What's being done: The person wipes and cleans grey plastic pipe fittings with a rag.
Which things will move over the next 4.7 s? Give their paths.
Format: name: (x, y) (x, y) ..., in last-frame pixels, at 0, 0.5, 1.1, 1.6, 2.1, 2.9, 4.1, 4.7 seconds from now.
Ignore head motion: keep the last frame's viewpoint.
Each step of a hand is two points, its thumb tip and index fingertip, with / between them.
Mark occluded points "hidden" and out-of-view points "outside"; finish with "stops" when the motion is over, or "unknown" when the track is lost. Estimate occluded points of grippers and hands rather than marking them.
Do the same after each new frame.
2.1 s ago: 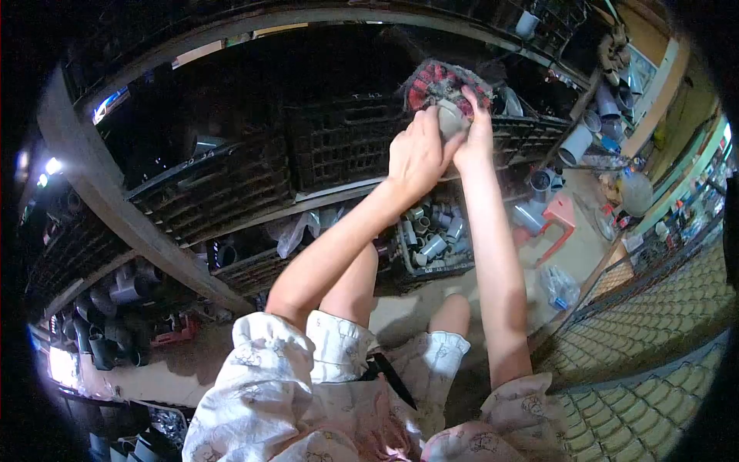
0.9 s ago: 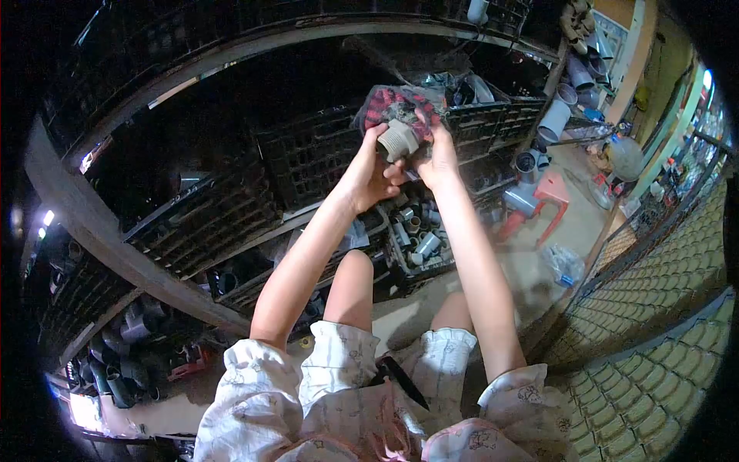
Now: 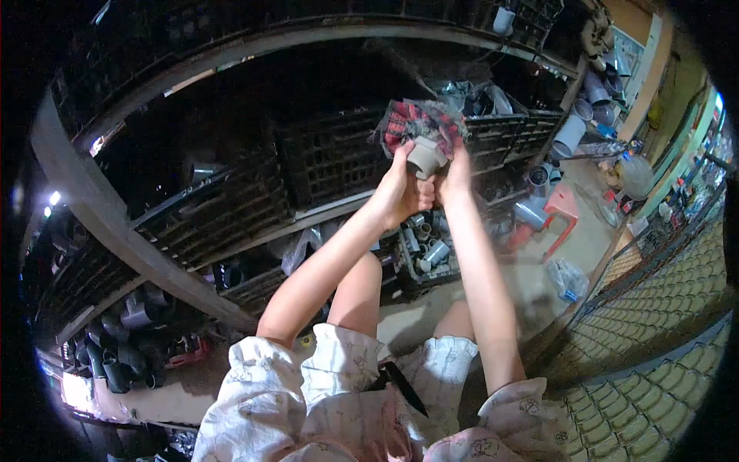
red and grey checked rag: (420, 121) (423, 112) (431, 108) (435, 122) (457, 119) (440, 120) (428, 127) (410, 140)
light grey pipe fitting: (425, 157) (428, 139) (437, 135) (430, 150) (422, 145) (431, 158) (413, 164) (400, 164)
left hand: (407, 139)/(433, 179) (442, 146)/(428, 154) (429, 123)/(438, 160) (423, 168)/(425, 141) (405, 126)/(409, 152) (446, 182)/(415, 123) (423, 178)/(414, 153) (395, 181)/(382, 167)
right hand: (457, 128)/(429, 131) (436, 111)/(433, 108) (461, 109)/(445, 107) (448, 129)/(433, 139) (455, 134)/(459, 118) (447, 145)/(433, 139) (424, 141)/(428, 135) (406, 145)/(413, 149)

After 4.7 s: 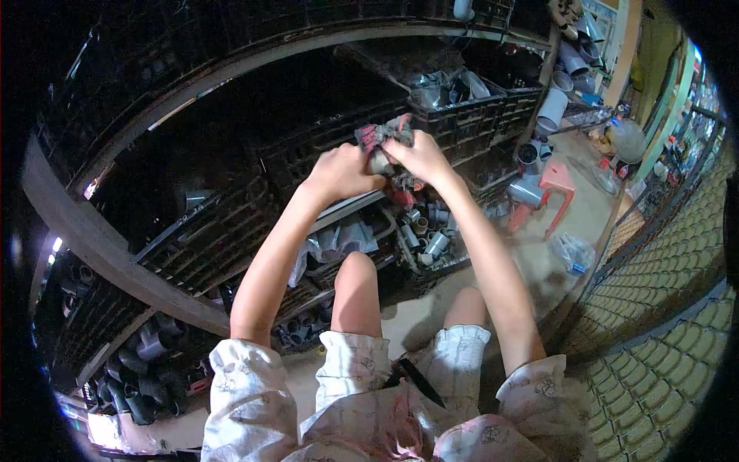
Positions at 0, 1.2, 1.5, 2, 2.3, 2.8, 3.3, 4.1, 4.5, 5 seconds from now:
red and grey checked rag: (387, 139) (392, 132) (384, 125) (406, 99) (397, 144) (377, 122) (412, 152) (418, 136) (413, 115) (392, 90)
light grey pipe fitting: (380, 163) (375, 147) (368, 143) (386, 118) (382, 134) (383, 136) (385, 137) (389, 110) (379, 123) (380, 116)
left hand: (377, 180)/(363, 169) (378, 162)/(363, 144) (377, 155)/(364, 135) (399, 133)/(386, 128) (379, 150)/(368, 129) (391, 170)/(385, 140) (383, 156)/(370, 123) (400, 123)/(377, 97) (370, 101)/(388, 120) (381, 111)/(369, 94)
right hand: (383, 144)/(391, 147) (386, 131)/(393, 137) (385, 128)/(388, 126) (400, 103)/(403, 107) (392, 112)/(395, 124) (382, 141)/(389, 116) (402, 115)/(404, 128) (404, 82)/(410, 96) (402, 102)/(404, 107) (374, 107)/(368, 112)

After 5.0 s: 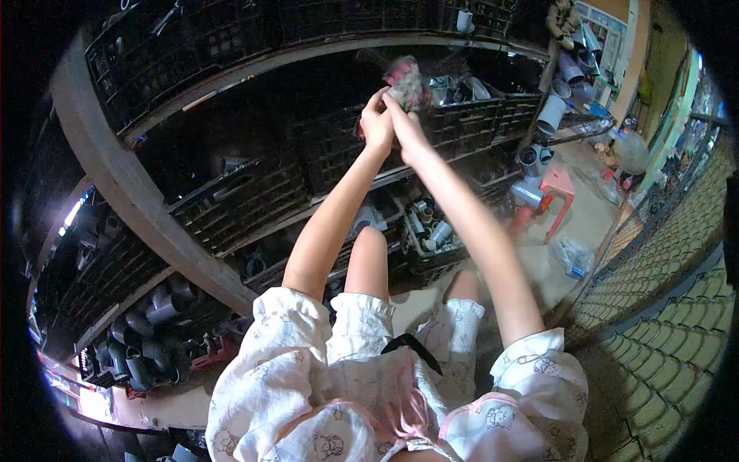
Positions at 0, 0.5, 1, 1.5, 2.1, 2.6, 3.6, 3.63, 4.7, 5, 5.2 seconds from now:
red and grey checked rag: (405, 84) (430, 130) (436, 105) (423, 117) (443, 137) (428, 151) (454, 133) (455, 131) (433, 140) (445, 138) (455, 143)
light grey pipe fitting: (396, 104) (396, 100) (394, 110) (421, 96) (417, 113) (413, 122) (418, 119) (418, 120) (405, 129) (406, 122) (419, 128)
left hand: (397, 100)/(388, 87) (397, 109)/(390, 108) (397, 117)/(398, 122) (421, 119)/(408, 105) (429, 143)/(406, 97) (423, 146)/(403, 110) (431, 140)/(415, 104) (434, 143)/(418, 105) (413, 149)/(403, 117) (417, 142)/(400, 114) (430, 150)/(409, 116)
right hand: (391, 96)/(386, 101) (380, 149)/(410, 105) (401, 119)/(404, 118) (428, 88)/(420, 97) (447, 96)/(418, 112) (452, 107)/(424, 117) (432, 103)/(417, 100) (436, 100)/(421, 99) (418, 115)/(402, 119) (426, 112)/(409, 114) (435, 108)/(421, 113)

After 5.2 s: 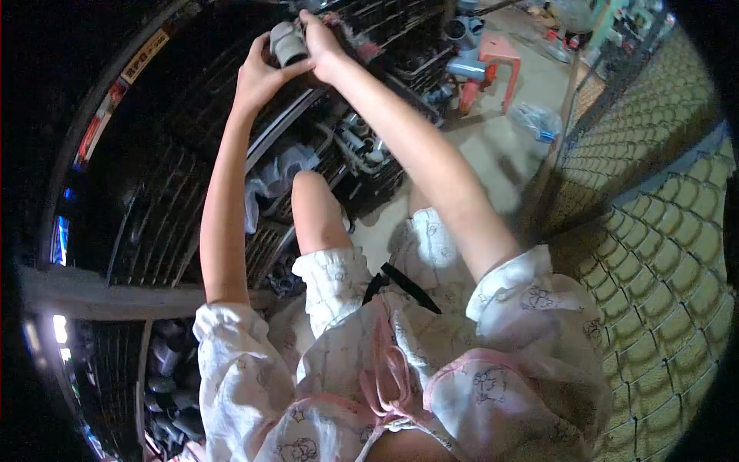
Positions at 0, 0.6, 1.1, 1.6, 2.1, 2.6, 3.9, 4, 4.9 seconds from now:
red and grey checked rag: (346, 40) (338, 39) (319, 37) (326, 53) (309, 41) (318, 45) (303, 83) (309, 90) (320, 37)
light grey pipe fitting: (289, 44) (288, 51) (268, 50) (271, 61) (265, 54) (272, 52) (262, 42) (273, 44) (291, 57)
left hand: (311, 63)/(273, 36) (313, 75)/(273, 40) (298, 66)/(253, 43) (281, 81)/(256, 50) (279, 74)/(250, 39) (292, 71)/(267, 26) (297, 61)/(247, 26) (310, 68)/(257, 26) (323, 88)/(279, 27)
right hand: (303, 13)/(289, 26) (296, 24)/(287, 36) (286, 23)/(283, 27) (293, 38)/(294, 40) (274, 27)/(275, 30) (282, 30)/(279, 35) (296, 18)/(270, 46) (310, 10)/(274, 36) outside/(280, 26)

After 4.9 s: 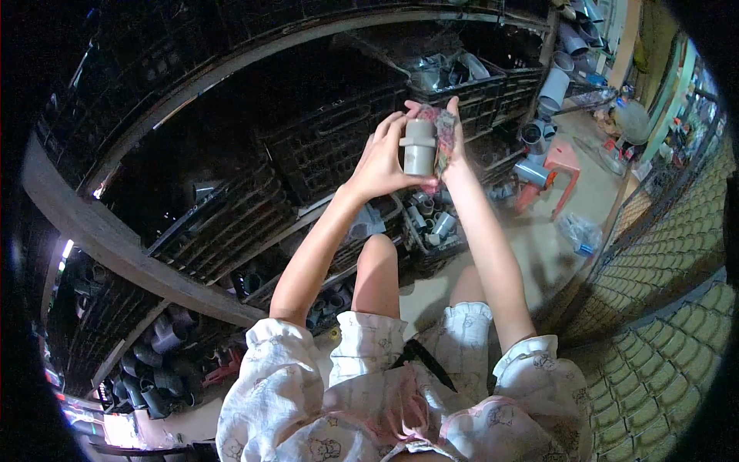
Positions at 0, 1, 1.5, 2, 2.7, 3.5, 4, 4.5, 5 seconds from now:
red and grey checked rag: (440, 131) (471, 257) (493, 220) (501, 236) (496, 238) (484, 235) (403, 98) (423, 89) (416, 170)
light grey pipe fitting: (419, 147) (462, 242) (468, 219) (476, 208) hidden hidden hidden hidden hidden
blue-grey pipe fitting: hidden (472, 216) (472, 216) (472, 216) (471, 221) (355, 222) (382, 100) (404, 117) (384, 136)
left hand: (432, 182)/(412, 109) (422, 274)/(413, 255) (437, 268)/(430, 259) (459, 209)/(454, 207) (476, 220)/(469, 212) (343, 198)/(360, 202) (389, 99)/(372, 92) (384, 99)/(389, 93) (383, 138)/(395, 115)
right hand: (460, 96)/(408, 104) (467, 229)/(465, 233) (474, 207)/(481, 216) (500, 223)/(490, 229) (490, 223)/(485, 230) (482, 223)/(479, 223) (420, 80)/(394, 87) (396, 94)/(388, 90) (385, 116)/(382, 123)

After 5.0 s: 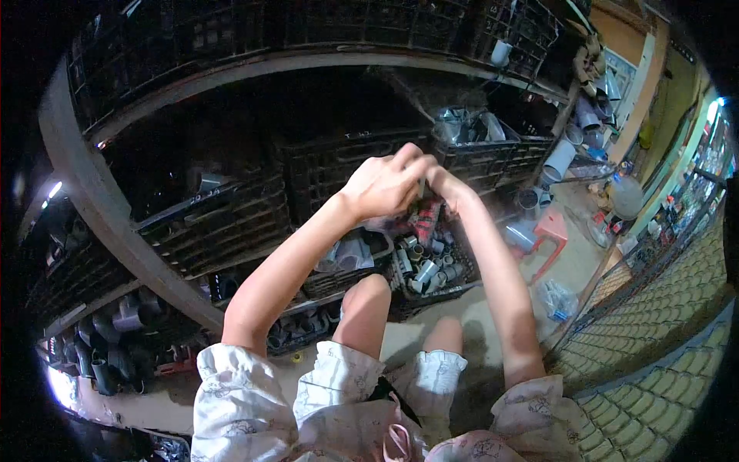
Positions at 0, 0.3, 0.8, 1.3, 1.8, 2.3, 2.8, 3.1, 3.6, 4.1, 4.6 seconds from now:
red and grey checked rag: (427, 217) (426, 152) (406, 187) (435, 184) (445, 194) (432, 170) (444, 228) (439, 177) (411, 171) (415, 168) (419, 167)
blue-grey pipe fitting: (405, 178) (392, 186) (368, 157) (375, 174) (395, 180) (424, 200) (426, 210) (412, 203) (390, 178) (394, 166) (411, 181)
left hand: (409, 182)/(426, 162) (386, 170)/(396, 179) (343, 148)/(356, 148) (358, 156)/(370, 165) (374, 161)/(385, 167) (439, 213)/(429, 182) (423, 227)/(433, 199) (407, 182)/(416, 194) (379, 160)/(378, 170) (377, 145)/(380, 155) (401, 169)/(394, 171)
right hand: (412, 160)/(404, 165) (400, 158)/(400, 151) (397, 156)/(400, 191) (446, 210)/(447, 189) (460, 155)/(454, 156) (444, 157)/(433, 181) (422, 177)/(408, 189) (428, 176)/(429, 179) (382, 213)/(413, 161) (389, 208)/(415, 155) (427, 177)/(422, 162)

